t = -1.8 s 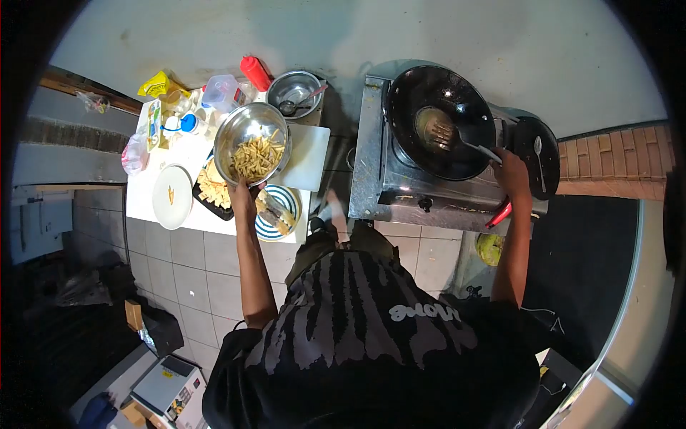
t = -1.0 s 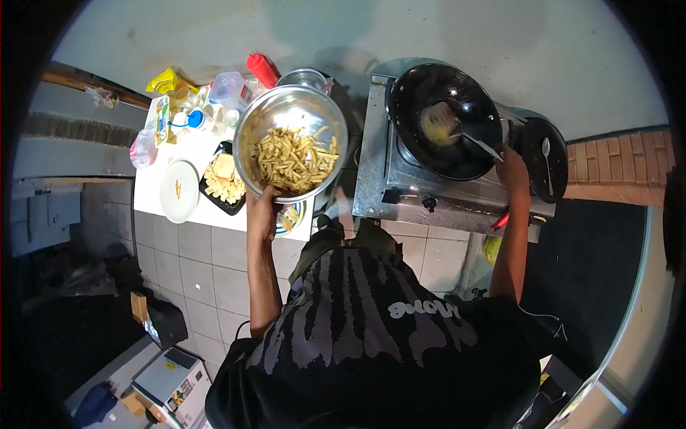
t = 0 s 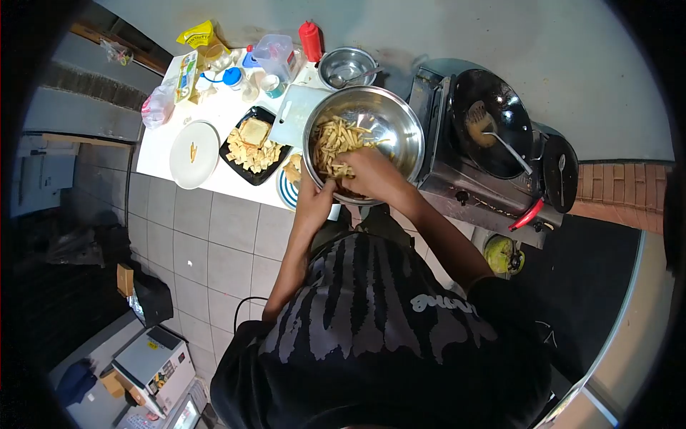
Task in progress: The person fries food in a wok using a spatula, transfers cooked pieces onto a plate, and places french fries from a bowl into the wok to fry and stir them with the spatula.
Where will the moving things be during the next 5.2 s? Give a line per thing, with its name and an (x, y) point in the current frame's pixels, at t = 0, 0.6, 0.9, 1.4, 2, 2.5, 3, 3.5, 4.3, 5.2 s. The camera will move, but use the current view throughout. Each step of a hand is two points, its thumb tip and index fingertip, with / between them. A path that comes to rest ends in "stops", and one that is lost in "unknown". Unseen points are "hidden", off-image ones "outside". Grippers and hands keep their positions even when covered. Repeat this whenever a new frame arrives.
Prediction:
large steel bowl of french fries: (363, 144) (366, 149) (365, 152) (365, 152) (383, 150) (416, 148) (431, 152) (432, 154) (416, 151) (388, 145)
small bunch of french fries: hidden hidden hidden hidden hidden (425, 148) (427, 169) (436, 170) (485, 140) (488, 137)
left hand: (331, 181)/(316, 150) (330, 177)/(320, 143) (327, 179)/(316, 144) (330, 181)/(316, 145) (349, 178)/(335, 143) (384, 179)/(366, 142) (401, 184)/(380, 148) (404, 186)/(387, 152) (394, 184)/(382, 161) (373, 182)/(353, 163)
right hand: (345, 177)/(339, 161) (363, 152)/(359, 145) (366, 157)/(357, 151) (364, 159)/(359, 155) (386, 153)/(379, 146) (425, 151)/(420, 143) (422, 171)/(422, 165) (433, 173)/(430, 164) (488, 136)/(489, 130) (528, 166)/(538, 166)

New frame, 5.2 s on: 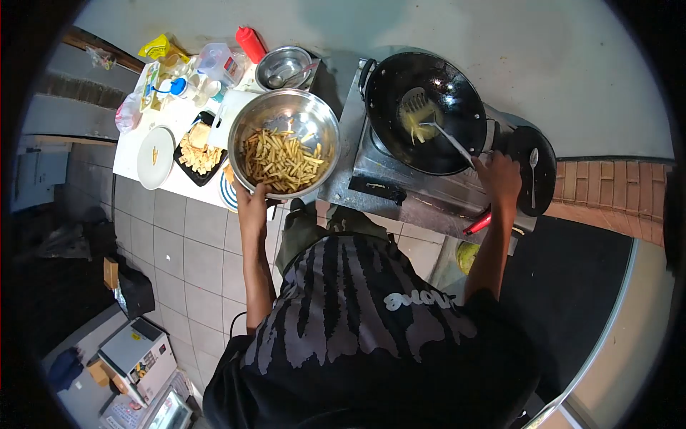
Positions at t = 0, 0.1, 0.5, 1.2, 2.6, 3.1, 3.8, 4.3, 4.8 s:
large steel bowl of french fries: (284, 144) (280, 143) (281, 141) (265, 146) (226, 143) (240, 126) stops
slotted metal spatula: (437, 127) (436, 126) (435, 125) (446, 118) (468, 117) (466, 115) (456, 127) (444, 118) (463, 116)
left hand: (264, 183)/(250, 165) (261, 181)/(247, 163) (260, 180)/(249, 160) (248, 185)/(234, 167) (225, 176)/(209, 165) (229, 154)/(221, 145) (228, 150)/(223, 143) (170, 173)/(179, 171) (148, 175)/(167, 179)
right hand: (472, 159)/(489, 158) (473, 163)/(490, 170) (474, 160)/(487, 158) (467, 135)/(472, 128) (487, 159)/(490, 147) (483, 153)/(487, 144) (457, 175)/(470, 167) (440, 163)/(456, 155) (453, 164)/(472, 156)

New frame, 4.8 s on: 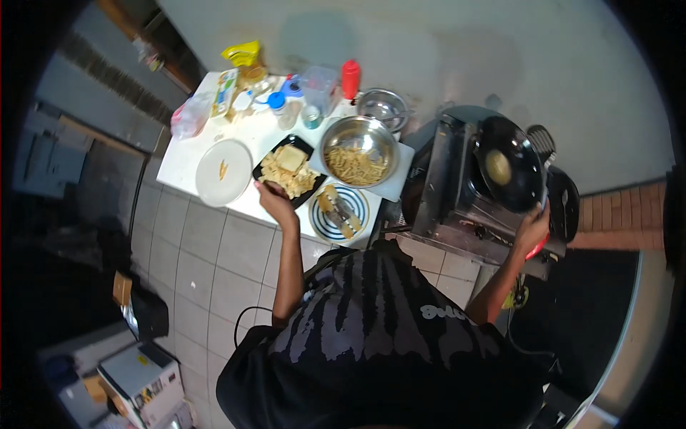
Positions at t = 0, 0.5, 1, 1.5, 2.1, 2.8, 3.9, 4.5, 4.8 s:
slotted metal spatula: (544, 168) (542, 181) (540, 175) (528, 168) (524, 165) (527, 172) (531, 173) (530, 176) (524, 183)
left hand: (253, 181)/(277, 190) (335, 155)/(341, 170) (446, 180)/(434, 156) (470, 194)/(464, 179) (474, 193)/(467, 180) (433, 195)/(435, 207) (471, 192)/(463, 179) (456, 183)/(451, 174) (456, 182)/(453, 174)
right hand: (539, 200)/(548, 195) (546, 215)/(551, 210) (550, 205)/(553, 194) (541, 193)/(541, 183) (543, 189)/(541, 179) (540, 192)/(538, 185) (539, 202)/(542, 191) (535, 210)/(539, 200) (531, 213)/(534, 202)

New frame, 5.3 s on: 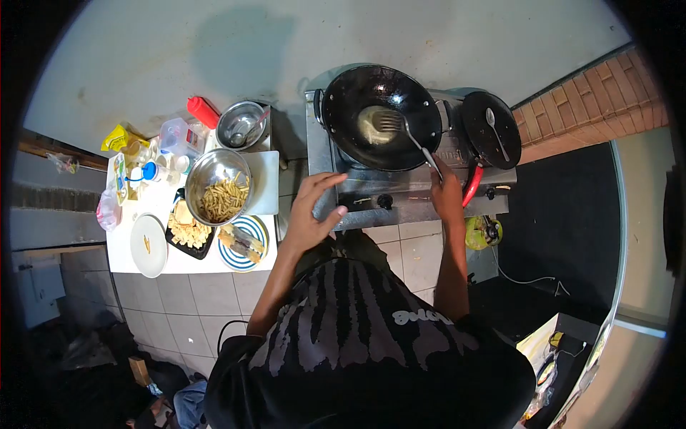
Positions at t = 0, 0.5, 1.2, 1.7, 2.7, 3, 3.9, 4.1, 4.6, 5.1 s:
slotted metal spatula: (409, 134) (412, 134) (424, 125) (407, 111) (428, 113) (428, 122) (429, 126) (431, 116) (423, 118) (415, 112)
left hand: (341, 203)/(339, 175) (347, 201)/(344, 162) (357, 186)/(357, 162) (387, 163)/(378, 147) (426, 177)/(422, 170) (426, 177)/(422, 170) (424, 176)/(421, 172) (424, 177)/(421, 172) (417, 181)/(414, 176) (391, 185)/(388, 179)
right hand: (433, 166)/(435, 152) (435, 165)/(437, 151) (448, 155)/(448, 143) (431, 134)/(428, 121) (456, 133)/(449, 121) (454, 135)/(446, 124) (459, 137)/(450, 126) (462, 134)/(453, 122) (450, 135)/(443, 123) (444, 133)/(439, 121)

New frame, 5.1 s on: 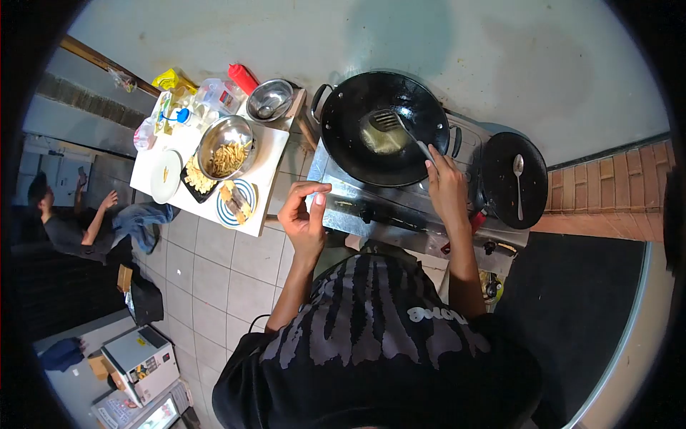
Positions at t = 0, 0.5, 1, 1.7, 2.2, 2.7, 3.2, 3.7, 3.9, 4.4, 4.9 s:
slotted metal spatula: (405, 128) (399, 134) (402, 130) (391, 145) (429, 107) (408, 119) (405, 115) (425, 108) (416, 114) (407, 130) (404, 132)
left hand: (322, 190)/(324, 184) (254, 176)/(268, 185) (245, 180)/(254, 195) (279, 191)/(272, 197) (324, 188)/(321, 195) (354, 199)/(352, 207) (363, 198)/(358, 206) (322, 179)/(320, 183) (301, 172)/(301, 177) (270, 158)/(275, 165) (266, 155)/(269, 160)
right hand: (430, 159)/(432, 145) (417, 165)/(424, 155) (413, 166)/(424, 155) (413, 168)/(419, 158) (448, 112)/(451, 109) (436, 117)/(434, 112) (434, 121)/(431, 112) (448, 122)/(450, 113) (438, 128)/(441, 121) (431, 150)/(436, 144) (421, 162)/(428, 155)

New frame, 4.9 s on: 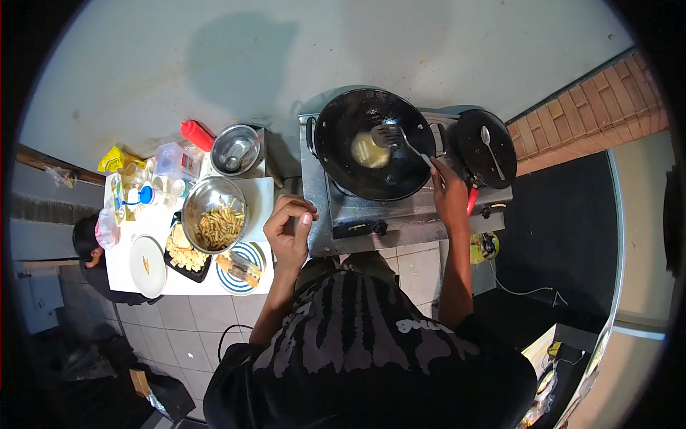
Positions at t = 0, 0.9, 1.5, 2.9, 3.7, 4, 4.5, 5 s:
slotted metal spatula: (408, 145) (412, 137) (410, 153) (390, 147) (389, 153) (404, 163) (409, 162) (394, 141)
right hand: (433, 167)/(434, 158) (433, 158)/(435, 147) (440, 168)/(439, 160) (411, 171)/(411, 155) (414, 178)/(411, 158) (431, 193)/(426, 171) (444, 195)/(441, 174) (419, 163)/(417, 147)

